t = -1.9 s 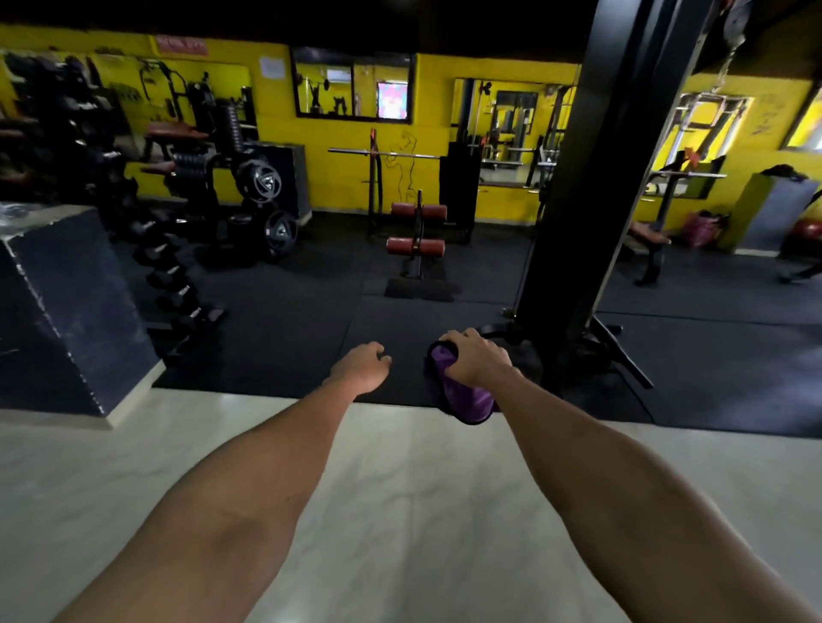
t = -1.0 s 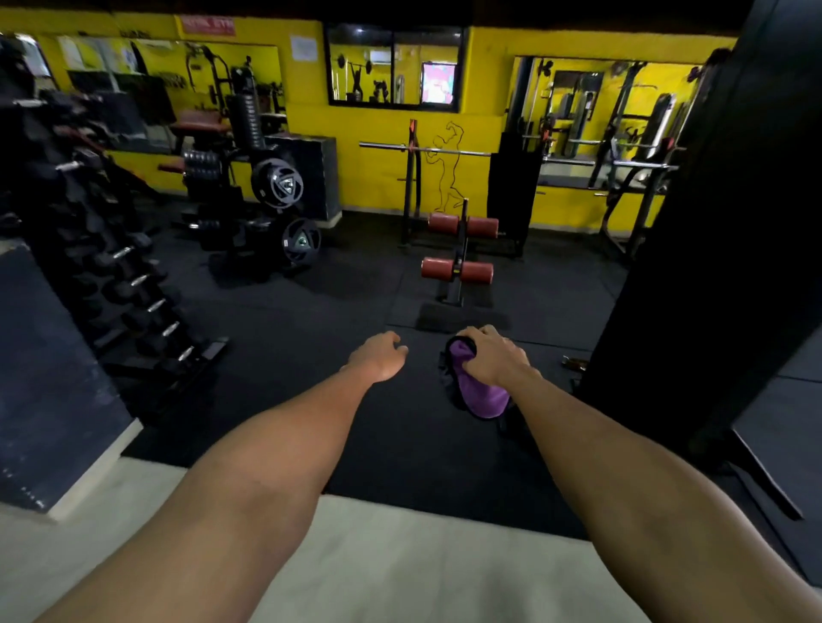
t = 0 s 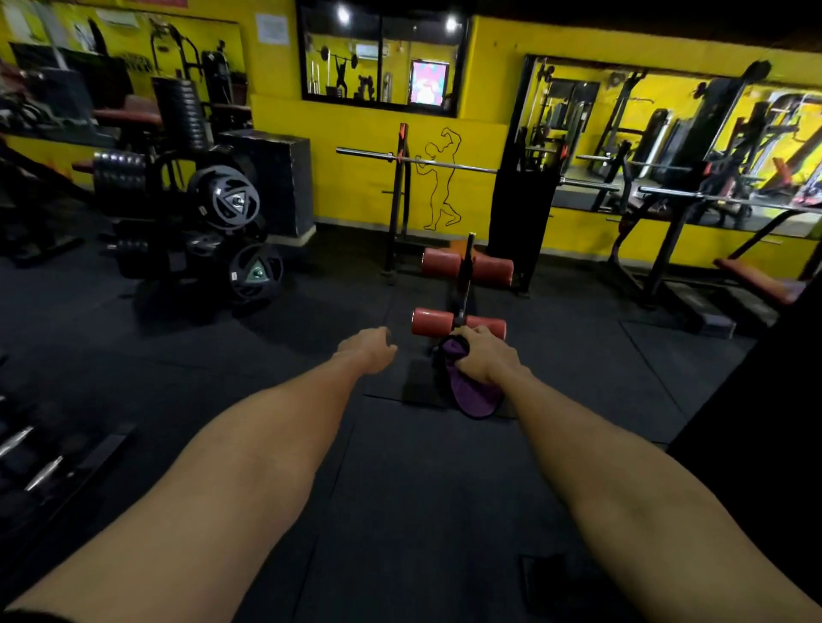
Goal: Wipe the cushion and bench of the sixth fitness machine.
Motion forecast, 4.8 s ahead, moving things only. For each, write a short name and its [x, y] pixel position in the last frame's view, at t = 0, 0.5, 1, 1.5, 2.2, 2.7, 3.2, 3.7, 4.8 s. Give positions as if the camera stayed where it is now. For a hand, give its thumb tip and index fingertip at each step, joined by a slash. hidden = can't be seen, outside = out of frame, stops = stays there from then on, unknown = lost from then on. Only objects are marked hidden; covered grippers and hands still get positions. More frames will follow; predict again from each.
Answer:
purple and dark gray cloth: [469, 380] [439, 311] [414, 280] [400, 273] [421, 281] [435, 292] [444, 315] [427, 318] [442, 317]
left hand: [395, 347]/[387, 337] [394, 287]/[390, 284] [381, 266]/[378, 267] [381, 260]/[380, 262] [416, 271]/[417, 274] [434, 294]/[434, 300] [439, 309]/[443, 315] [441, 310]/[443, 316] [427, 322]/[424, 335]
right hand: [460, 363]/[454, 334] [433, 297]/[432, 280] [410, 271]/[409, 263] [401, 266]/[408, 262] [422, 276]/[433, 278] [435, 291]/[447, 296] [438, 308]/[448, 317] [424, 312]/[430, 323] [439, 314]/[453, 323]

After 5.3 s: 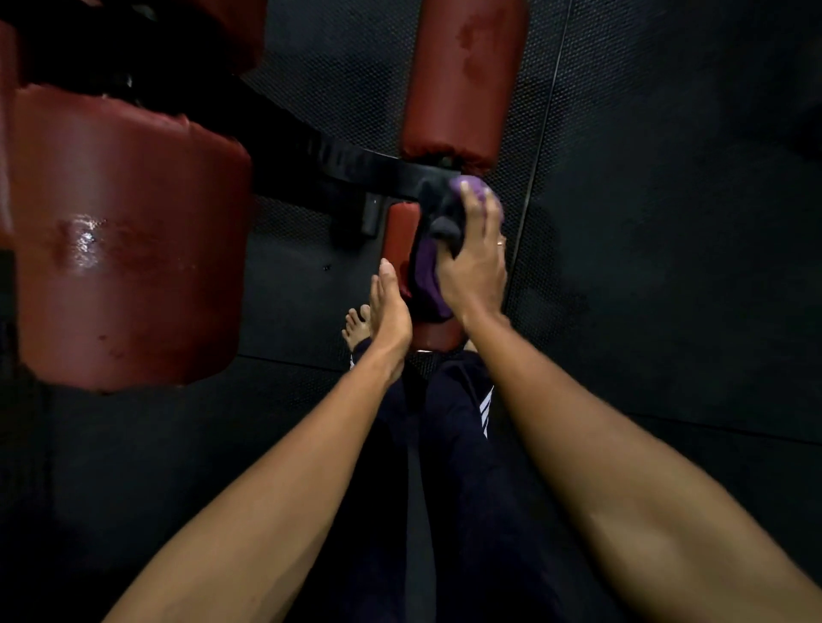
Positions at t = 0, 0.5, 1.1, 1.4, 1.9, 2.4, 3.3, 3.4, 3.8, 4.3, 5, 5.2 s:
purple and dark gray cloth: [450, 241] [453, 257] [443, 269] [463, 264] [454, 247] [441, 262] [466, 273] [462, 291] [444, 261] [446, 319] [474, 295] [477, 267]
left hand: [384, 266]/[387, 261] [412, 277]/[387, 267] [407, 273]/[383, 262] [388, 264]/[385, 263] [395, 278]/[379, 267] [392, 279]/[378, 274] [371, 284]/[376, 290] [362, 278]/[377, 289] [400, 288]/[391, 282] [368, 261]/[387, 277] [366, 239]/[368, 254] [380, 214]/[381, 241]
right hand: [441, 240]/[468, 189] [428, 294]/[439, 242] [422, 305]/[421, 262] [454, 265]/[485, 231] [445, 259]/[455, 214] [424, 300]/[427, 255] [445, 274]/[473, 250] [442, 295]/[475, 278] [431, 287]/[436, 245] [426, 361]/[436, 310] [471, 272]/[479, 246] [470, 242]/[477, 212]

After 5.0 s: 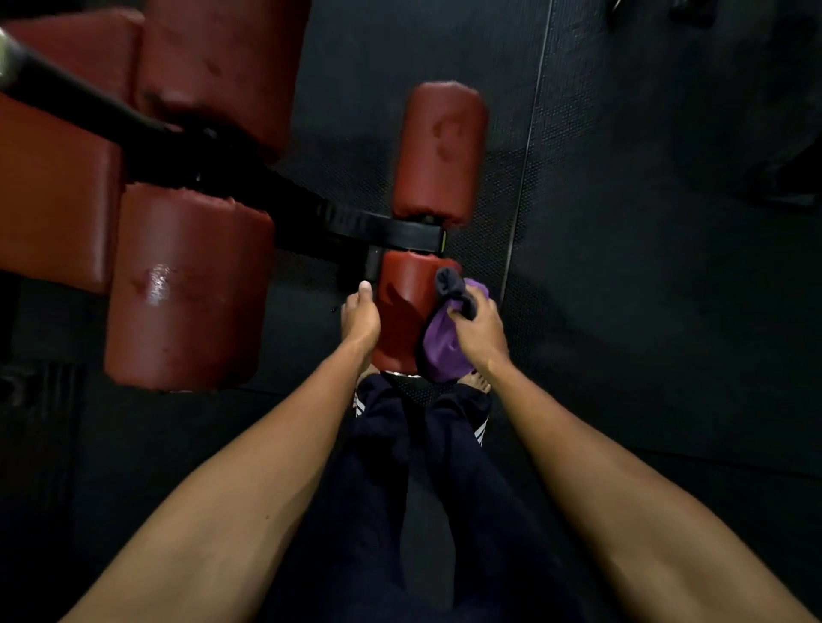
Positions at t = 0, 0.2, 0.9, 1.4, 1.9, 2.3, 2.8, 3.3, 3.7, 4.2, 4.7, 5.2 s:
purple and dark gray cloth: [452, 326] [450, 302] [443, 144] [453, 133] [458, 166] [463, 126] [462, 125] [470, 156] [468, 151] [464, 105] [459, 108] [465, 175]
left hand: [362, 281]/[365, 294] [371, 261]/[374, 283] [396, 166]/[400, 178] [398, 160]/[403, 178] [388, 148]/[416, 181] [391, 162]/[406, 193] [398, 140]/[396, 158] [406, 135]/[400, 166] [388, 136]/[404, 182] [402, 133]/[402, 162] [404, 127]/[401, 158] [390, 137]/[403, 171]
right hand: [448, 307]/[455, 286] [444, 282]/[450, 258] [414, 166]/[462, 124] [420, 151]/[441, 112] [437, 174]/[467, 152] [443, 116]/[472, 96] [433, 144]/[453, 111] [432, 182]/[450, 149] [467, 128]/[495, 122] [458, 99]/[483, 80] [433, 142]/[443, 99] [435, 191]/[452, 166]

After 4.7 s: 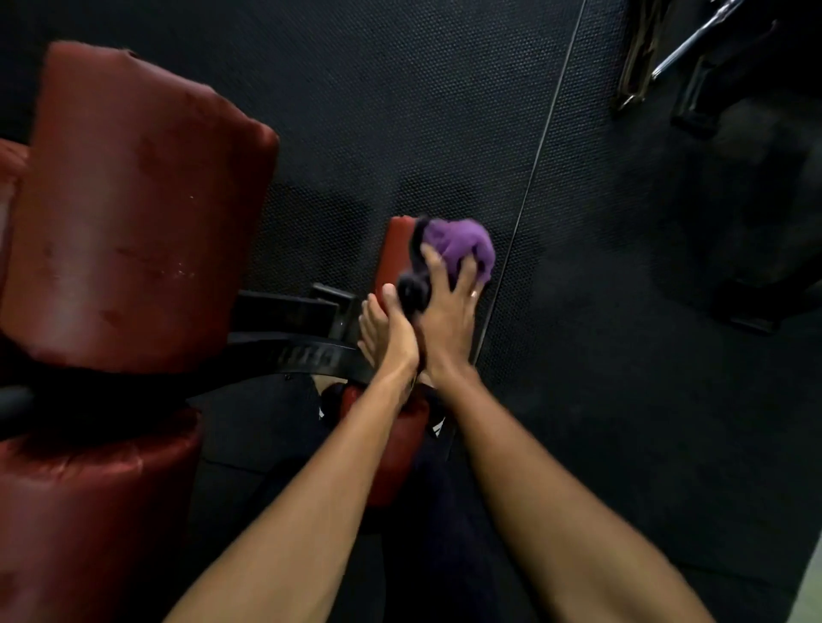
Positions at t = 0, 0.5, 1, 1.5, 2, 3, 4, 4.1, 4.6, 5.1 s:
purple and dark gray cloth: [447, 261] [445, 332] [445, 315] [440, 256] [430, 294] [424, 400] outside outside outside [100, 516]
left hand: [381, 283]/[376, 290] [365, 276]/[377, 291] [358, 306]/[379, 314] [370, 284]/[377, 293] [366, 273]/[402, 302] [353, 364]/[356, 351] outside outside outside outside
right hand: [413, 292]/[430, 248] [409, 346]/[431, 314] [429, 297]/[468, 285] [413, 269]/[438, 232] [389, 337]/[405, 292] [400, 403]/[426, 357] outside outside outside [24, 542]/[111, 488]

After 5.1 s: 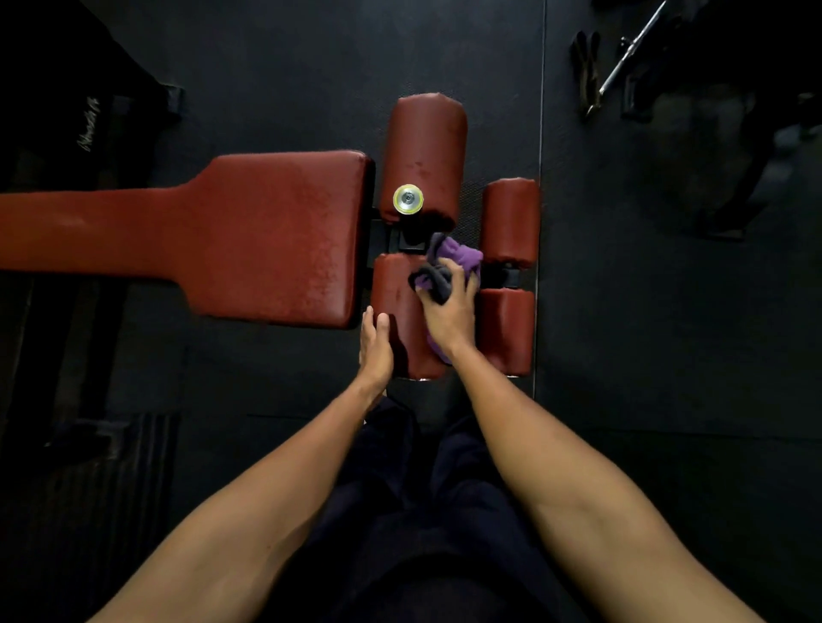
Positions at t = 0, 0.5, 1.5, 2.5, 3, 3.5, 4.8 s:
purple and dark gray cloth: [446, 275] [423, 286] [453, 297] [451, 330] [451, 305] [430, 279] [443, 325]
left hand: [383, 311]/[367, 308] [376, 314]/[385, 320] [380, 307]/[369, 304] [363, 298]/[380, 317] [368, 303]/[379, 320] [373, 311]/[380, 319] [365, 317]/[371, 325]
right hand: [419, 289]/[442, 270] [392, 324]/[400, 285] [449, 265]/[473, 268] [427, 335]/[452, 317] [444, 284]/[472, 276] [403, 298]/[415, 267] [418, 331]/[441, 302]

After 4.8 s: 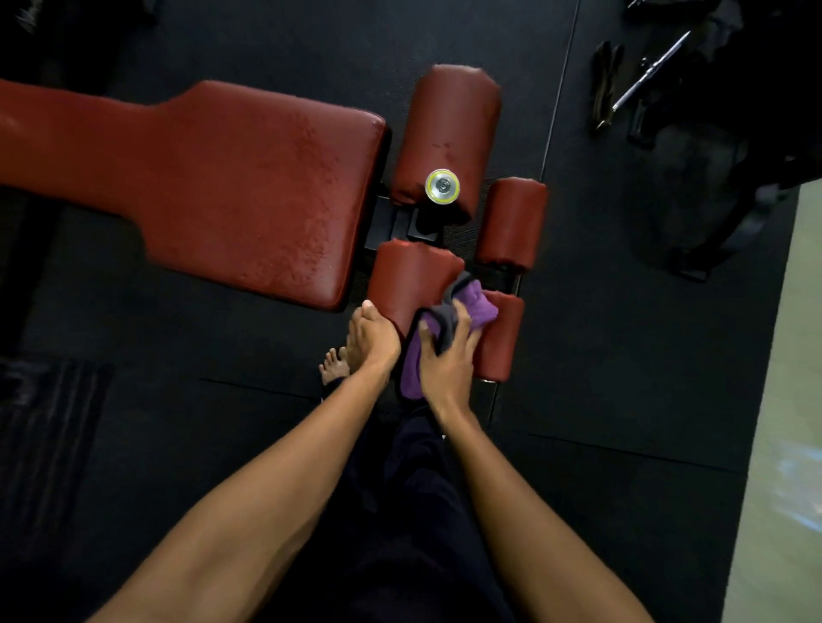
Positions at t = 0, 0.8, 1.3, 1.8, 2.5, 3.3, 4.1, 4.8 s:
purple and dark gray cloth: [444, 329] [381, 289] [393, 306] [475, 296] [483, 143] [490, 148] [481, 182] [484, 167]
left hand: [360, 304]/[362, 312] [333, 333]/[350, 353] [325, 306]/[334, 312] [368, 231]/[376, 247] [397, 141]/[399, 163] [406, 127]/[402, 147] [405, 133]/[402, 160] [403, 135]/[398, 169]
right hand: [417, 330]/[446, 304] [370, 338]/[364, 300] [374, 366]/[374, 326] [460, 322]/[470, 266] [451, 186]/[490, 131] [488, 135]/[511, 143] [473, 178]/[501, 175] [479, 166]/[505, 168]

